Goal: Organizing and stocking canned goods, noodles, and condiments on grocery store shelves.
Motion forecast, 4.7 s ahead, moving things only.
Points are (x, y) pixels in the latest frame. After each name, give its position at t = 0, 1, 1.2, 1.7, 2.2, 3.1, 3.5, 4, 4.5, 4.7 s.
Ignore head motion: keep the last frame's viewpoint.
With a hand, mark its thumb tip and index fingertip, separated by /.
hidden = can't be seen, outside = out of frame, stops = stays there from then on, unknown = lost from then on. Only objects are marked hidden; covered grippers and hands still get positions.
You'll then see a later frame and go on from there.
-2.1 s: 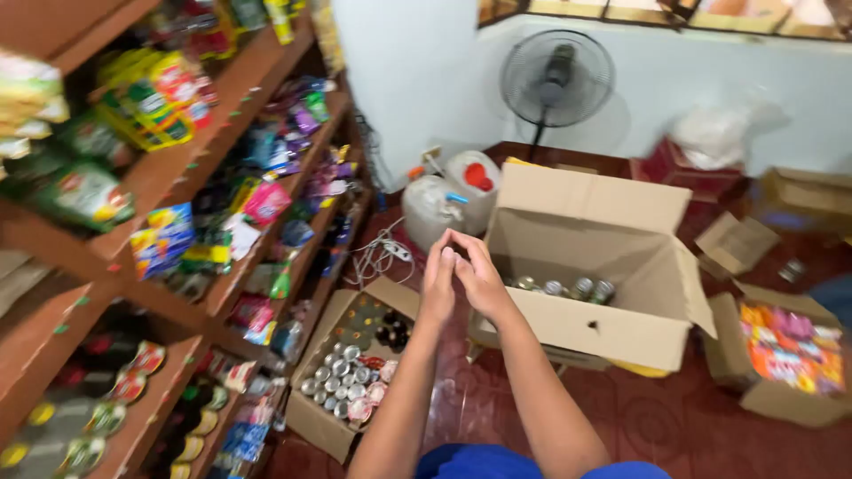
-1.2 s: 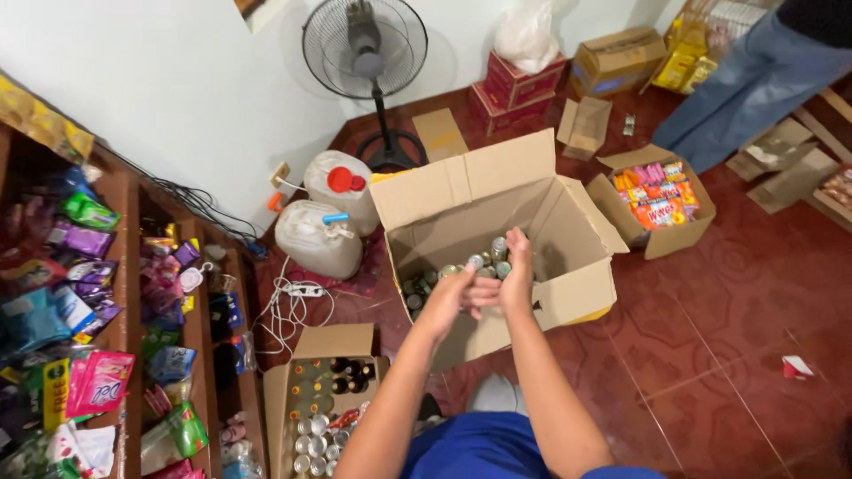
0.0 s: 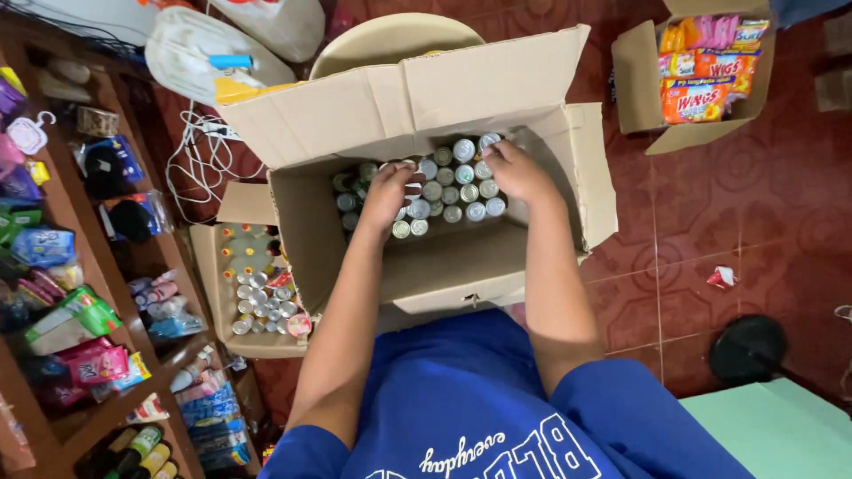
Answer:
yellow-labelled can: hidden hidden hidden hidden hidden hidden (473, 186) (433, 204) (424, 191) (427, 201)
silver-topped can: hidden hidden hidden (477, 185) (447, 183) stops
left hand: (410, 166)/(418, 168) (444, 178)/(444, 177) (435, 184)/(435, 183) (447, 185)/(442, 185) (435, 183)/(430, 184) (438, 172)/(435, 166) (460, 191)/(448, 164) (439, 212)/(444, 204) (422, 170)/(434, 181) (441, 197)/(430, 183)
right hand: (487, 150)/(491, 148) (486, 165)/(503, 148) (484, 154)/(505, 130) (472, 189)/(487, 173) (483, 177)/(492, 163) (481, 157)/(491, 136) (486, 176)/(499, 162) (472, 187)/(470, 180) (466, 214)/(479, 192) (464, 206)/(483, 178)

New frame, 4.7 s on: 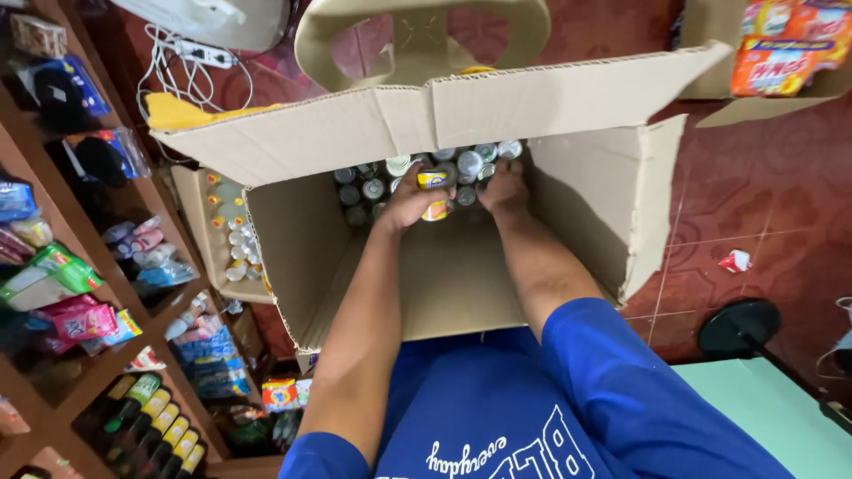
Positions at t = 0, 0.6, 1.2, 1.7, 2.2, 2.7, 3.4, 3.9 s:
yellow-labelled can: (433, 194) (433, 189) (411, 204) (412, 210) (404, 212) (408, 214) (401, 213) (383, 209)
small green-labelled can: (486, 172) (489, 174) (495, 171) (490, 174) (489, 170) (510, 166) stops
gold-topped green can: (398, 164) (398, 164) (398, 164) (398, 164) (398, 164) (398, 164) (398, 164) (378, 174)
left hand: (450, 194)/(438, 170) (447, 193)/(439, 161) (427, 204)/(415, 171) (425, 215)/(418, 186) (417, 214)/(405, 188) (421, 222)/(414, 199) (409, 230)/(398, 195) (390, 213)/(375, 188)
right hand: (475, 189)/(502, 157) (495, 182)/(510, 155) (491, 191)/(504, 169) (495, 174)/(504, 178) (478, 181)/(503, 163) (488, 186)/(504, 161) (427, 230)/(431, 237) (385, 195)/(375, 154)

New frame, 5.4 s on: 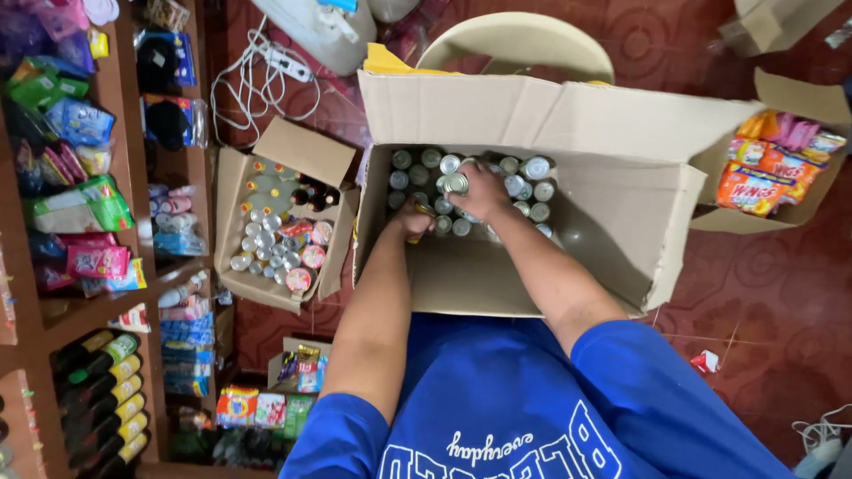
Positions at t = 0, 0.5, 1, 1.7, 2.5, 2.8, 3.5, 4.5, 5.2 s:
yellow-labelled can: (419, 221) (409, 195) (404, 184) (402, 199) (430, 233) (476, 266) hidden hidden (441, 176)
green Lucky 7 sardine can: hidden hidden hidden hidden (488, 198) (492, 212) (510, 180) (512, 189) (514, 188)
left hand: (432, 228)/(421, 200) (430, 224)/(408, 202) (434, 213)/(408, 203) (426, 218)/(412, 204) (443, 189)/(439, 200) (474, 206)/(476, 205) (437, 200)/(429, 197) (441, 198)/(437, 185) (446, 236)/(438, 216)
right hand: (446, 196)/(461, 172) (448, 192)/(454, 156) (422, 178)/(429, 158) (425, 186)/(439, 173) (509, 186)/(506, 196) (508, 185)/(511, 211) (524, 174)/(517, 187) (520, 205)/(500, 184) (518, 206)/(506, 175)

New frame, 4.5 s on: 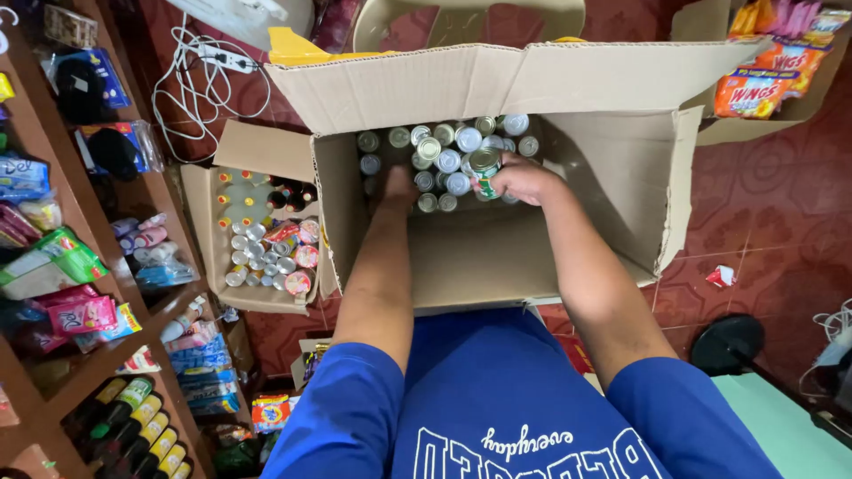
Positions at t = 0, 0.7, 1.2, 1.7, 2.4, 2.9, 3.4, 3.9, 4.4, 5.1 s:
yellow-labelled can: hidden (400, 188) (390, 157) (390, 157) (390, 157) hidden hidden hidden hidden hidden
green Lucky 7 sardine can: (485, 174) (486, 173) (484, 170) (487, 177) (491, 175) (477, 172) (493, 193) (494, 250) (504, 260) (484, 279)
green Lucky 7 sardine can: hidden hidden hidden hidden hidden (405, 141) (432, 168) (470, 203) (481, 204) (464, 224)
left hand: (415, 190)/(409, 177) (429, 229)/(417, 208) (418, 231)/(403, 215) (430, 185)/(412, 154) (464, 149)/(430, 125) (425, 144)/(400, 128) (423, 146)/(432, 148) (472, 191)/(470, 177) (487, 192)/(472, 183) (466, 239)/(487, 188)
right hand: (496, 191)/(471, 171) (493, 193)/(475, 161) (493, 192)/(477, 152) (496, 193)/(483, 161) (497, 191)/(480, 167) (478, 185)/(460, 166) (488, 194)/(476, 154) (491, 248)/(469, 214) (534, 212)/(473, 225) (538, 222)/(461, 239)

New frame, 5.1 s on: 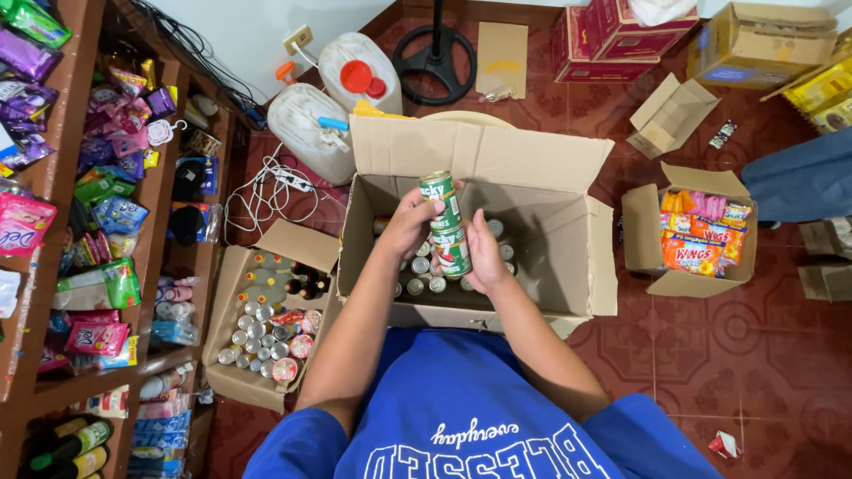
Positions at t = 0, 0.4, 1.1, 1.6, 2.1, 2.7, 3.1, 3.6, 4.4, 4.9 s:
green Lucky 7 sardine can: (451, 251) (444, 251) (449, 243) (440, 241) (443, 242) (428, 255) (381, 283) (262, 439) outside outside
green Lucky 7 sardine can: (441, 202) (428, 203) (420, 200) (415, 195) (418, 194) (406, 211) (341, 251) (184, 454) outside outside
left hand: (440, 206)/(456, 187) (433, 210)/(436, 191) (431, 209)/(422, 185) (415, 211)/(418, 186) (420, 210)/(428, 180) (420, 232)/(408, 199) (363, 266)/(347, 233) (224, 471)/(198, 427) outside outside
right hand: (483, 209)/(439, 224) (457, 224)/(433, 224) (463, 229)/(431, 230) (458, 221)/(430, 219) (462, 220)/(432, 220) (436, 224)/(411, 237) (381, 248)/(356, 256) (238, 412)/(219, 438) outside outside

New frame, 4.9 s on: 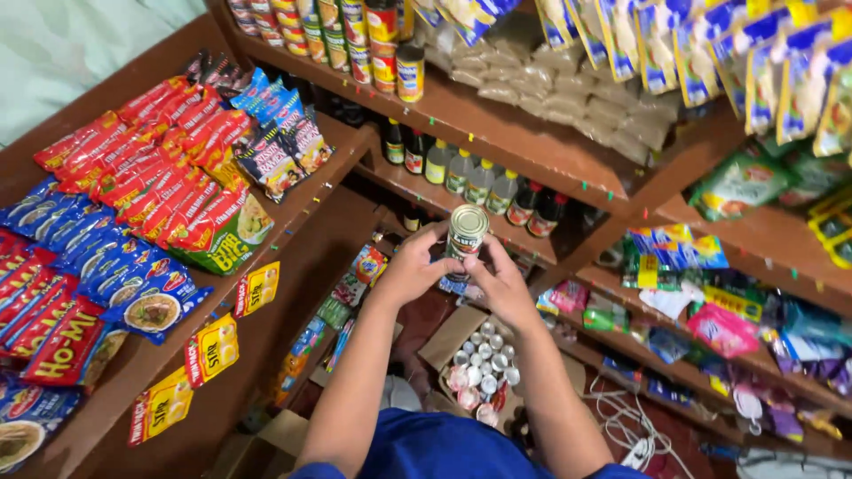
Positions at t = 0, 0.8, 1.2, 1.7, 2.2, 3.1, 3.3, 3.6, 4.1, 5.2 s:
green Lucky 7 sardine can: (459, 259) (454, 86) (438, 68) (430, 43) (435, 40) (430, 65) (430, 65) (430, 65) hidden hidden
green Lucky 7 sardine can: (466, 230) (461, 57) (442, 37) (433, 18) (436, 18) (428, 38) (428, 38) (428, 38) hidden hidden
left hand: (462, 265)/(457, 219) (450, 92)/(439, 61) (402, 82)/(382, 68) (407, 85)/(387, 72) (408, 89)/(391, 73) (490, 201)/(496, 202) (511, 246)/(525, 240) (510, 299)/(526, 301) (463, 311)/(463, 338) outside
right hand: (469, 259)/(469, 235) (461, 93)/(468, 77) (439, 55)/(451, 39) (432, 53)/(445, 38) (436, 54)/(450, 42) (489, 213)/(498, 195) (531, 253)/(528, 238) (531, 292)/(530, 280) (586, 369)/(564, 345) outside

